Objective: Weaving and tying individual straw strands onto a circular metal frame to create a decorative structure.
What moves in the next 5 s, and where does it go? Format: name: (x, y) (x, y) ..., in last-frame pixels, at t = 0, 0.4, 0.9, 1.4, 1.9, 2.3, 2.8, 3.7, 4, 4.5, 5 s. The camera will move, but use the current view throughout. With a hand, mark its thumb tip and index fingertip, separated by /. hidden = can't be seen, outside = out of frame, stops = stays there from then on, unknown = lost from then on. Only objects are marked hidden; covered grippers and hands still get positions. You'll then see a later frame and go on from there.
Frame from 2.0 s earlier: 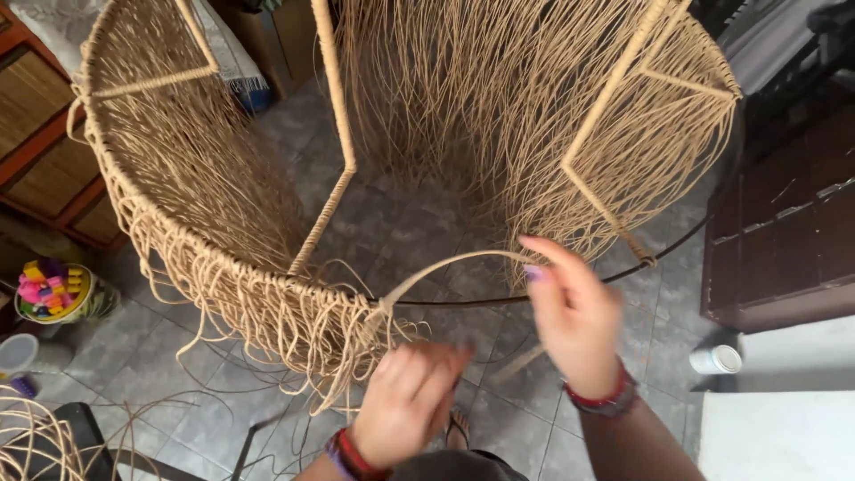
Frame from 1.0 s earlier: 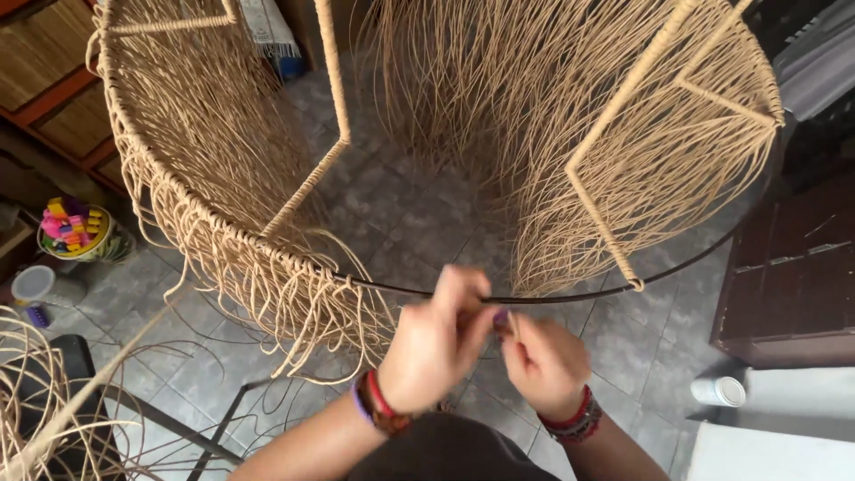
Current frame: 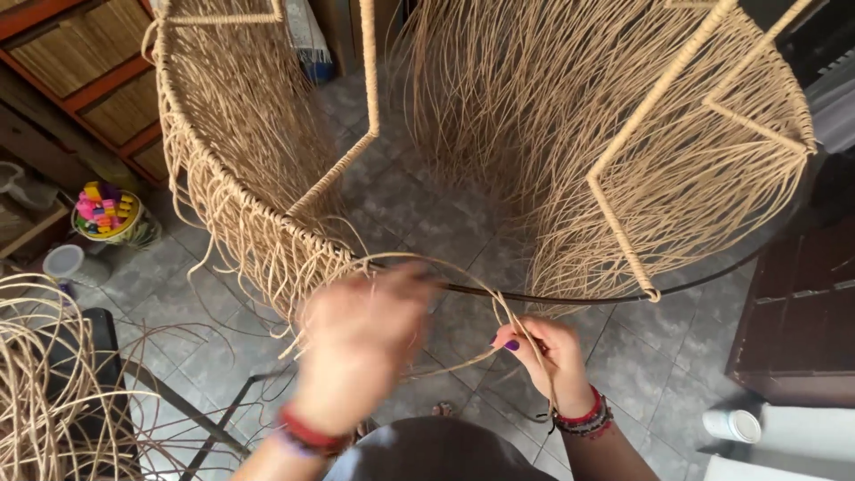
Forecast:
tan straw strand: (502, 307) (495, 308) (483, 311) (483, 317) (480, 319) (472, 319) (480, 309) (454, 311) (465, 305) (463, 310) (455, 323)
left hand: (388, 325)/(397, 324) (293, 293)/(292, 281) (309, 287)/(328, 264) (342, 314)/(345, 297) (383, 311)/(399, 298) (475, 348)/(492, 312) (463, 281)/(470, 287) (424, 215)/(426, 272) (420, 196)/(425, 256) (413, 181)/(427, 244) (391, 345)/(400, 393)
right hand: (505, 335)/(497, 342) (497, 335)/(490, 337) (485, 337)/(478, 344) (485, 342)/(477, 352) (480, 344)/(470, 355) (470, 339)/(467, 348) (485, 327)/(488, 322) (466, 327)/(475, 369) (472, 338)/(476, 377) (468, 341)/(475, 380) (459, 373)/(456, 356)

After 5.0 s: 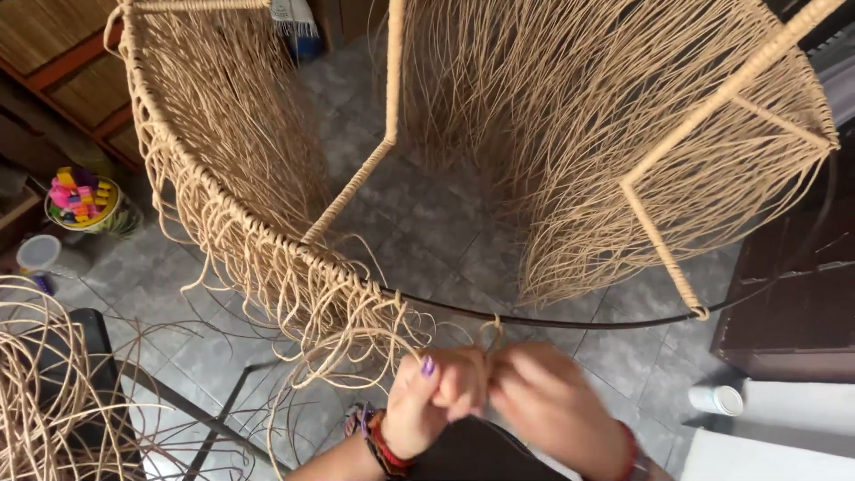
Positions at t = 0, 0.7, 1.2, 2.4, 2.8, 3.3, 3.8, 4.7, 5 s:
tan straw strand: (490, 334) (376, 302) (410, 290) hidden hidden hidden hidden hidden hidden
round metal frame with straw fringe: (478, 144) (478, 139) (500, 159) (250, 217) stops
left hand: (435, 368)/(440, 413) (349, 346)/(364, 365) (412, 355)/(434, 301) outside outside outside outside outside outside
right hand: (490, 382)/(485, 363) (527, 307)/(534, 304) (536, 308)/(532, 285) outside outside outside outside outside outside

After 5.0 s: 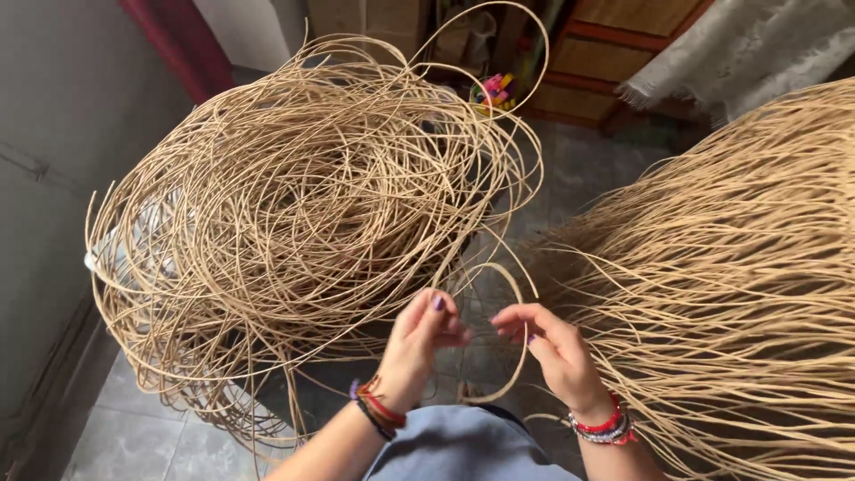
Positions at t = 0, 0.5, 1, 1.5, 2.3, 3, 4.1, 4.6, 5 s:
tan straw strand: (501, 271) (539, 308) (556, 280) (556, 302) (557, 315) (642, 377) outside outside outside
left hand: (438, 297)/(454, 315) (529, 328)/(526, 346) (449, 331)/(437, 337) (563, 341)/(554, 342) (529, 330)/(531, 336) (595, 360)/(604, 363) outside outside outside
right hand: (533, 335)/(500, 319) (564, 317)/(548, 293) (597, 310)/(580, 320) (582, 319)/(565, 319) (603, 319)/(587, 298) (688, 431)/(673, 410) outside outside outside

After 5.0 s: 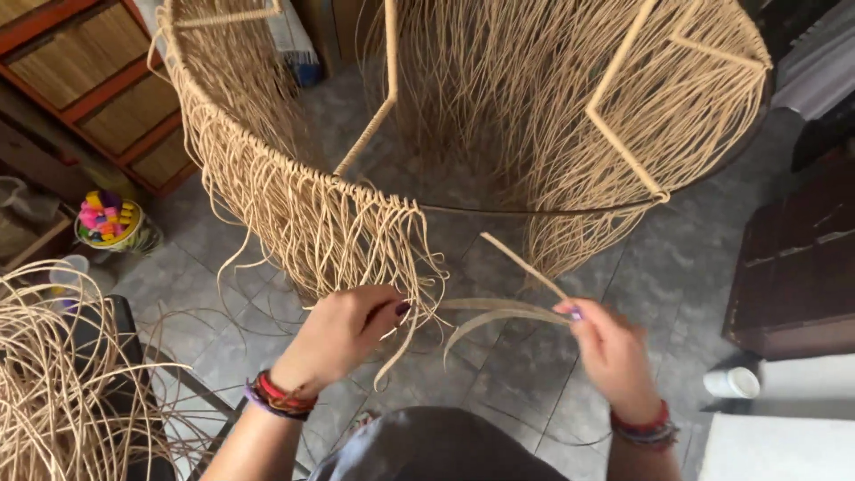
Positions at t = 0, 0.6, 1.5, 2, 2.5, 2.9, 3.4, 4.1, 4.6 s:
tan straw strand: (514, 310) (469, 309) (467, 318) (453, 315) (484, 298) (489, 326) (477, 313) (468, 321) (439, 336)
left hand: (407, 306)/(401, 322) (459, 336)/(463, 329) (405, 283)/(406, 272) (416, 286)/(422, 271) (378, 313)/(406, 298) (455, 357)/(455, 281) (383, 339)/(388, 314) (463, 362)/(459, 302) (443, 359)/(449, 291)
right hand: (566, 319)/(549, 310) (494, 338)/(478, 327) (502, 332)/(481, 328) (485, 335)/(470, 347) (553, 326)/(534, 319) (517, 328)/(510, 333) (540, 320)/(532, 326) (464, 334)/(469, 341) (441, 330)/(436, 335)

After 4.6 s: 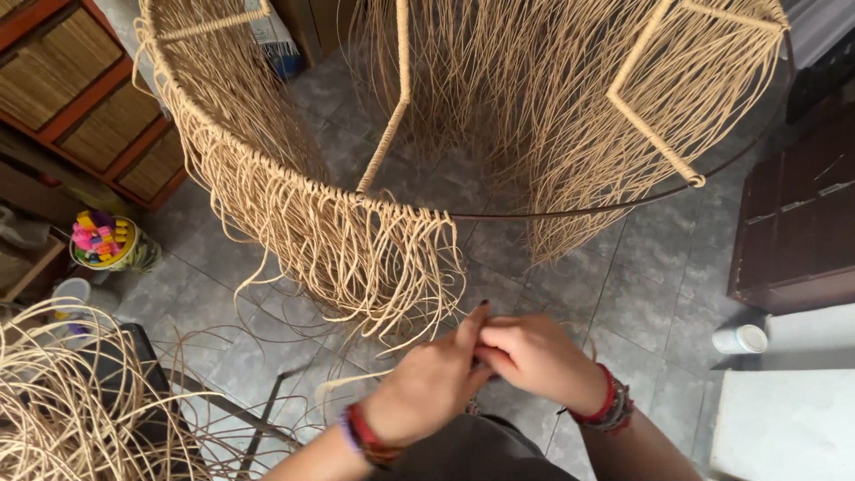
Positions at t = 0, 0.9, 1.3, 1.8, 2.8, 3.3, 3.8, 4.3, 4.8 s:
tan straw strand: (476, 355) (525, 263) (532, 206) (542, 215) (531, 236) (522, 231) (520, 229) (529, 242) (541, 246)
left hand: (483, 378)/(482, 309) (471, 278)/(473, 262) (513, 316)/(522, 292) (517, 255)/(516, 264) (509, 266)/(530, 247) (417, 241)/(417, 232) (361, 234)/(374, 209) (492, 229)/(509, 207) (487, 242)/(511, 204)
right hand: (478, 349)/(472, 353) (570, 257)/(573, 263) (602, 200)/(579, 198) (557, 250)/(560, 218) (534, 259)/(527, 263) (529, 258)/(527, 268) (523, 257)/(522, 265) (519, 264)/(517, 271) (530, 265)/(527, 270)

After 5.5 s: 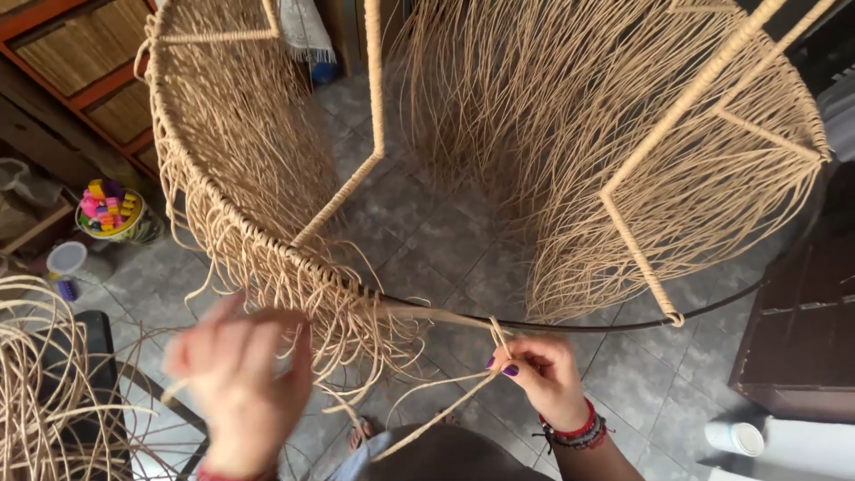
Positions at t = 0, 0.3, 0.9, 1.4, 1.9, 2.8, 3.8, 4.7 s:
tan straw strand: (498, 334) (501, 353) (468, 326) (463, 321) (463, 332) (431, 340) (380, 281) hidden
round metal frame with straw fringe: (486, 150) (486, 150) (486, 150) (486, 150) (486, 150) (451, 162) (439, 175) (74, 352)
left hand: (291, 364)/(286, 353) (478, 373)/(496, 330) (455, 278)/(461, 282) (407, 220)/(415, 280) (410, 211)/(422, 266) (371, 370)/(385, 411) (387, 327)/(377, 283) outside
right hand: (498, 358)/(493, 367) (498, 361)/(488, 366) (481, 358)/(479, 352) (467, 340)/(476, 380) (460, 357)/(467, 392) (464, 334)/(473, 330) (478, 311)/(475, 279) outside

